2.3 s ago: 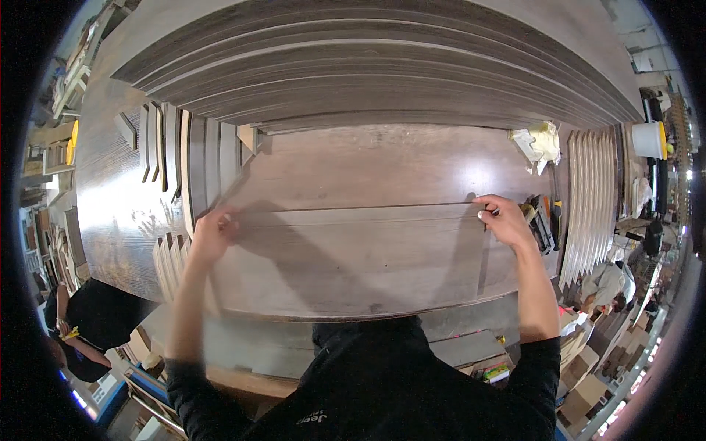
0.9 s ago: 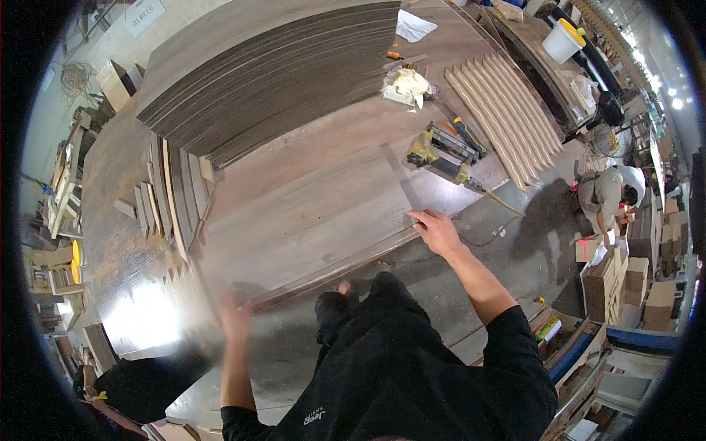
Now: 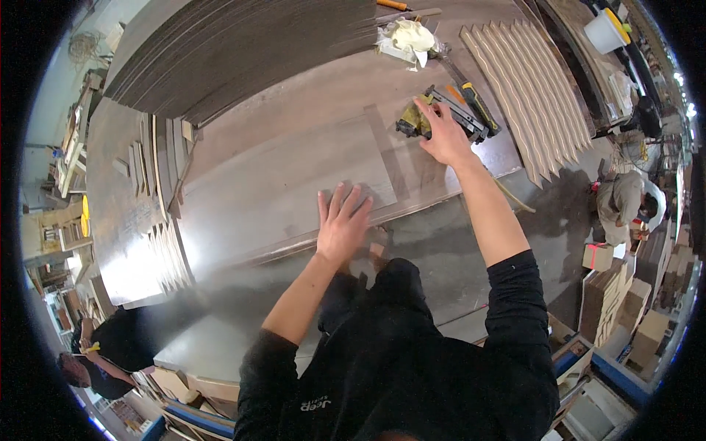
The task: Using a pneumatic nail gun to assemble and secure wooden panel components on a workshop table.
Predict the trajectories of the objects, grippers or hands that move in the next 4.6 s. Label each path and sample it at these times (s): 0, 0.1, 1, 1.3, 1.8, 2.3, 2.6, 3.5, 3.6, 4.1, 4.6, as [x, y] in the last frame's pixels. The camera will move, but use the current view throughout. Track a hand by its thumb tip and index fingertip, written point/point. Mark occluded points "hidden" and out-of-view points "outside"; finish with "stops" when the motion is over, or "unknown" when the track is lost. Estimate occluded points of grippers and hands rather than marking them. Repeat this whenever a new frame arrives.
grey framed wooden door panel: [289, 190] [289, 190] [289, 190] [289, 190] [289, 190] [289, 190] [287, 191] [304, 212] stops
yellow pneumatic nail gun: [435, 119] [431, 126] [424, 207] [422, 210] [422, 219] [419, 218] [446, 204] [391, 110] [391, 110] [386, 105] [381, 103]
left hand: [366, 220]/[370, 199] [362, 218]/[367, 199] [369, 217]/[377, 198] [370, 219]/[377, 199] [369, 222]/[378, 197] [371, 218]/[378, 197] [334, 221]/[334, 203] [201, 245]/[205, 254] stops
right hand: [424, 139]/[418, 98] [423, 140]/[421, 94] [415, 211]/[410, 182] [412, 214]/[412, 182] [410, 224]/[411, 192] [413, 224]/[409, 189] [441, 205]/[440, 163] [382, 114]/[376, 96] [384, 115]/[377, 96] [380, 112]/[370, 92] [382, 111]/[364, 93]

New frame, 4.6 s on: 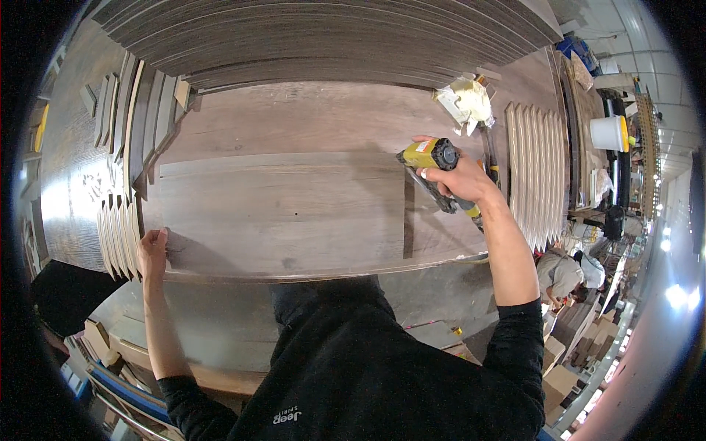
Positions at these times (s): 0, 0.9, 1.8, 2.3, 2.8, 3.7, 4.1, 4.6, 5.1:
grey framed wooden door panel: [282, 216] [280, 210] [282, 210] [272, 213] [213, 221] stops
yellow pneumatic nail gun: [432, 168] [434, 220] [429, 252] [434, 243] [261, 236] [164, 175] [165, 173] [174, 165] [169, 168]
left hand: [162, 228]/[164, 234] [165, 233]/[164, 244] [167, 232]/[166, 242] [172, 243]/[170, 242] [196, 268]/[178, 249] [182, 188]/[180, 189] stops
right hand: [430, 176]/[416, 143] [424, 223]/[422, 191] [423, 260]/[421, 223] [433, 255]/[440, 210] [252, 245]/[250, 193] [154, 181]/[162, 151] [153, 179]/[164, 149] [162, 167]/[171, 138] [155, 174]/[167, 139]

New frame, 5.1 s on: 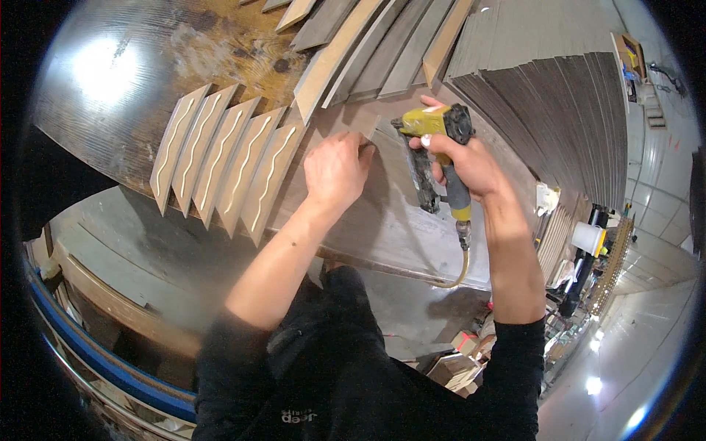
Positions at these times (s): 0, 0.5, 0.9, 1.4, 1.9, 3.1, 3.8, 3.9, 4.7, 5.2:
yellow pneumatic nail gun: [436, 143] [413, 192] [414, 184] [398, 232] [394, 233] [381, 270] [400, 301] [398, 312] [420, 290] [446, 298]
left hand: [369, 150]/[361, 144] [341, 221]/[332, 214] [343, 221]/[332, 217] [337, 243]/[337, 216] [332, 241]/[336, 215] [325, 239]/[326, 231] [335, 243]/[345, 224] [341, 240]/[354, 226] [366, 248]/[388, 231] [398, 260]/[421, 245]
right hand: [425, 140]/[423, 104] [401, 196]/[399, 153] [403, 187]/[402, 147] [390, 243]/[383, 193] [381, 244]/[381, 195] [368, 288]/[371, 237] [389, 315]/[398, 269] [386, 323]/[400, 282] [406, 293]/[419, 260] [440, 300]/[452, 271]

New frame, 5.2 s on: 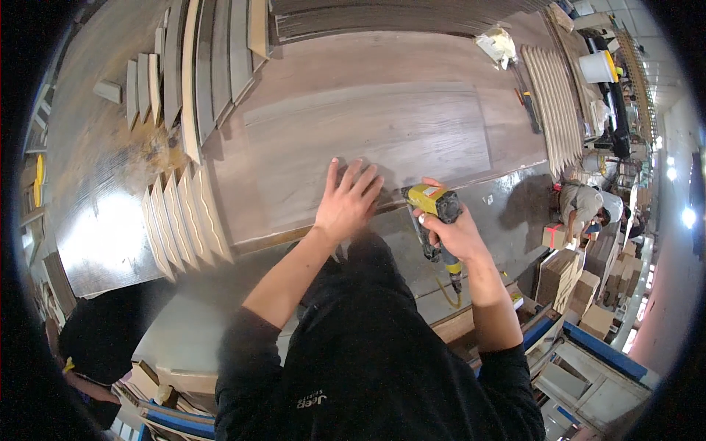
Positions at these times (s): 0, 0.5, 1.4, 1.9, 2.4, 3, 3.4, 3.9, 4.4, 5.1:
yellow pneumatic nail gun: [434, 214] [450, 208] [483, 179] [384, 102] [364, 99] [408, 100] [410, 95] [442, 93] [456, 92] [514, 111]
left hand: [372, 205]/[379, 178] [373, 203]/[381, 182] [339, 146]/[338, 122] [326, 119]/[307, 104] [330, 121]/[312, 105] [326, 123]/[310, 106] [322, 123]/[307, 106] [318, 122]/[303, 105] [310, 122]/[298, 101] [245, 157]/[241, 156]
right hand: [425, 220]/[424, 183] [437, 213]/[437, 178] [475, 182]/[473, 151] [373, 109]/[371, 85] [355, 108]/[352, 83] [401, 102]/[401, 80] [401, 95]/[401, 79] [431, 93]/[427, 76] [441, 91]/[440, 74] [457, 112]/[463, 103]

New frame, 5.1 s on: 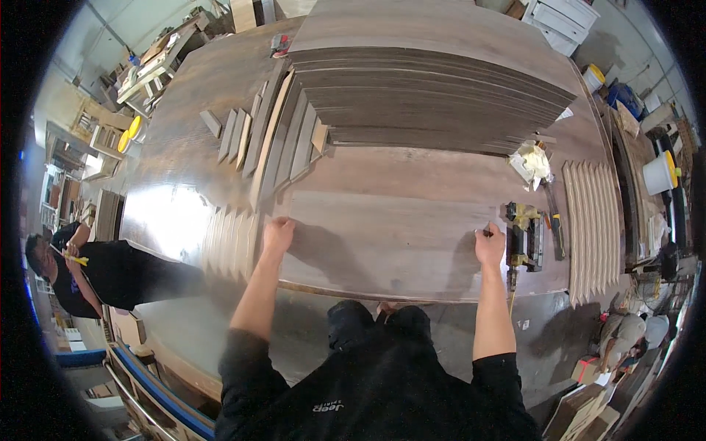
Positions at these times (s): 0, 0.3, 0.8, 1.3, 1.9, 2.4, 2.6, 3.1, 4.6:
grey framed wooden door panel: [381, 245] [387, 244] [374, 291] [373, 290] [371, 253] [363, 262] [370, 260] [349, 266] [186, 203]
left hand: [289, 221]/[289, 220] [266, 221]/[271, 223] [251, 261]/[260, 258] [282, 275]/[276, 264] [254, 247]/[261, 234] [253, 238]/[250, 239] [235, 241]/[249, 232] [247, 266]/[252, 261] [190, 265]/[194, 266]
right hand: [477, 231]/[488, 222] [508, 226]/[511, 222] [536, 268]/[526, 273] [484, 291]/[482, 290] [524, 262]/[519, 242] [536, 253]/[523, 240] [539, 258]/[521, 241] [485, 253]/[485, 252] [360, 268]/[362, 264]

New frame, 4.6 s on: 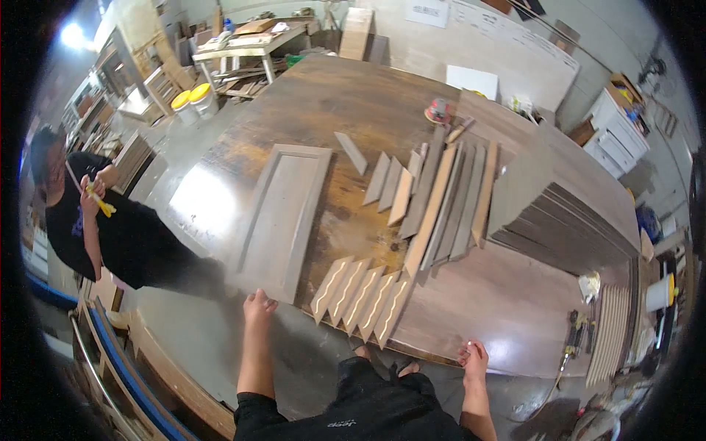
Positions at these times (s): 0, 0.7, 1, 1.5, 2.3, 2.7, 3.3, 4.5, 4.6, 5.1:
plain grey wooden panel: [585, 176] [585, 176] [585, 191] [490, 330] [469, 321] [440, 308] stops
long mitered wooden strip: [598, 334] [598, 334] [598, 334] [598, 334] [598, 334] [598, 334] [595, 333] [535, 324] [517, 320] [529, 322]
left hand: [258, 287]/[260, 290] [382, 335]/[380, 327] [471, 316]/[473, 308] [403, 305]/[407, 300] [403, 322]/[396, 308] [445, 341]/[448, 327] [511, 370]/[515, 358] [529, 341]/[535, 316] [488, 336]/[497, 310] [475, 330]/[487, 310]
right hand: [471, 342]/[470, 338] [615, 235]/[628, 222] [610, 256]/[615, 240] [560, 360]/[559, 354] [536, 360]/[544, 351] [576, 382]/[587, 381] [572, 376]/[576, 374] [556, 356]/[555, 349] [577, 353]/[575, 349] [551, 326]/[552, 323]

